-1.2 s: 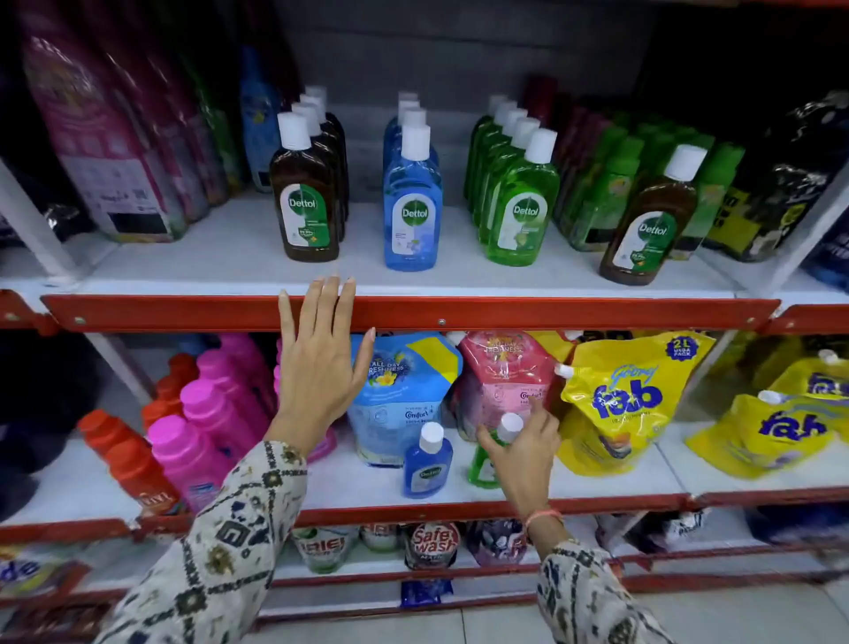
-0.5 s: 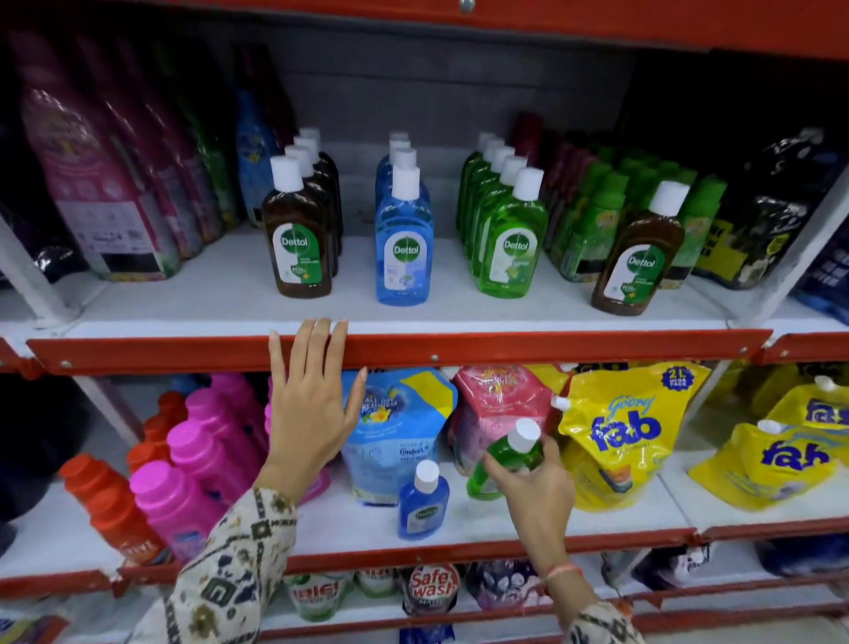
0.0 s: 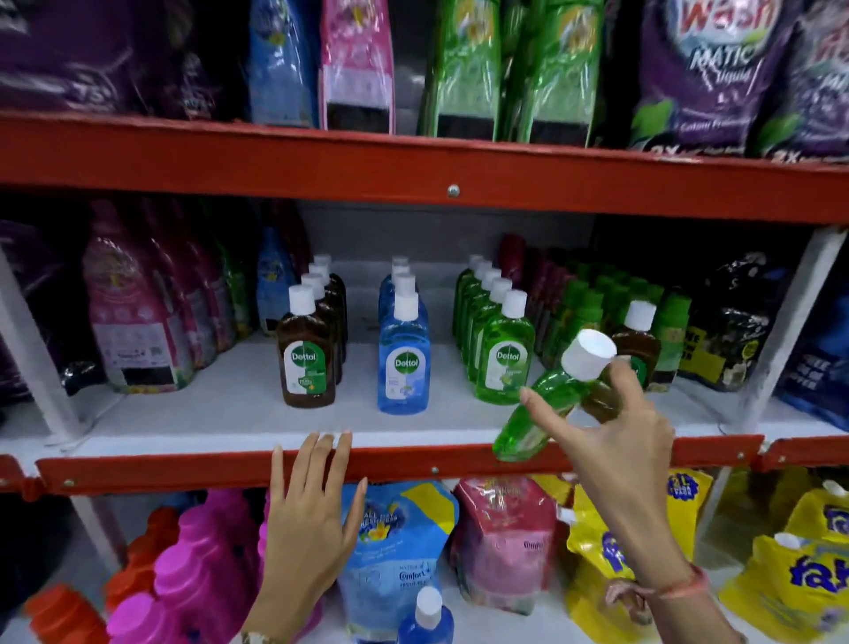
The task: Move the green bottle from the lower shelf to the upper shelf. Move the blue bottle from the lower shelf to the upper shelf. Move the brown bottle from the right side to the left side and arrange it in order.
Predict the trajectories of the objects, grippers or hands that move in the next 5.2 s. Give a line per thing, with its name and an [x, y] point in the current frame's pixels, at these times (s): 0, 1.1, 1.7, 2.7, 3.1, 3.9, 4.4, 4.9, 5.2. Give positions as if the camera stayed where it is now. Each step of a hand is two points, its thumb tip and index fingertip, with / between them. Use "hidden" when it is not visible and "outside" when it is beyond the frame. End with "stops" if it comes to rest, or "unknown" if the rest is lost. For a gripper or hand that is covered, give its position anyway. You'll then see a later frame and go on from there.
green Dettol bottle: [550, 398] [523, 373] stops
blue Dettol bottle: [426, 625] [426, 625] [426, 625] [436, 460] [421, 372] [418, 380] stops
brown Dettol bottle: [630, 356] [630, 356] [630, 356] [630, 356] [630, 356] [630, 356] [626, 359] [617, 355] [500, 336]
left hand: [361, 477]/[344, 437] [358, 475]/[339, 438] [355, 474]/[338, 436] [353, 481]/[341, 434] [356, 483]/[344, 437] [374, 477]/[358, 428] [375, 470]/[354, 436] [354, 470]/[332, 426] [292, 461]/[269, 414]
right hand: [521, 397]/[568, 368] [507, 353]/[554, 321] [401, 596]/[472, 551] [413, 479]/[454, 427] [396, 361]/[440, 328] [506, 364]/[507, 365] [592, 373]/[671, 374] [579, 368]/[649, 365] [456, 356]/[529, 343]

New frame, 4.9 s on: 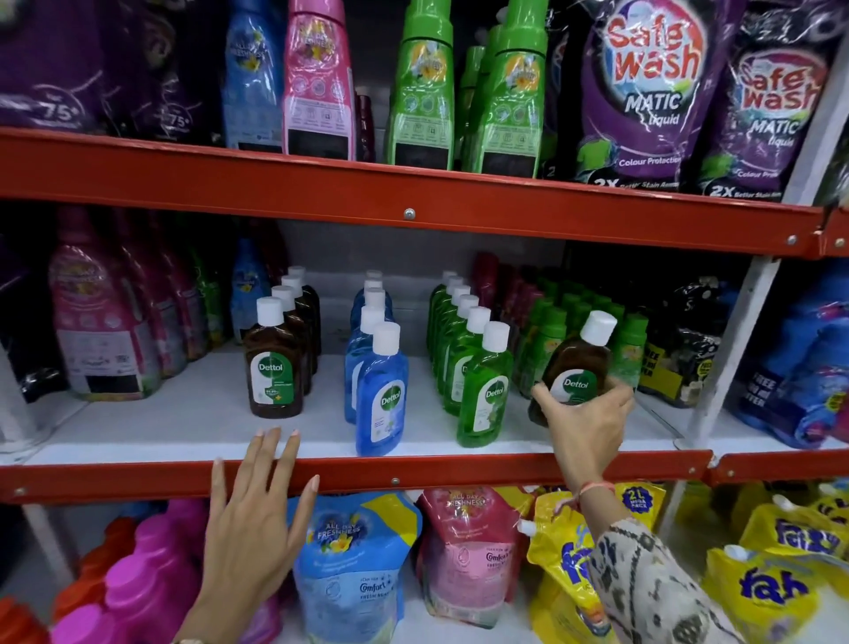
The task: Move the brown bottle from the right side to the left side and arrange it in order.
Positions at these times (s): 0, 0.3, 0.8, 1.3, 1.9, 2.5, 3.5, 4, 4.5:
brown Dettol bottle: [573, 372] [454, 352] [257, 383] [259, 389] stops
left hand: [313, 482]/[295, 437] [251, 472]/[232, 425] [187, 479]/[184, 451] [178, 438]/[197, 405] [171, 392]/[234, 393] [307, 407]/[334, 400] [333, 387]/[351, 385] [457, 394]/[462, 398] [468, 374]/[481, 392]
right hand: [537, 384]/[603, 382] [410, 371]/[481, 360] [210, 409]/[283, 385] [217, 404]/[293, 387] [262, 396]/[278, 413] [423, 372]/[405, 399] [401, 384]/[402, 429] [531, 375]/[509, 396] [523, 380]/[498, 422]

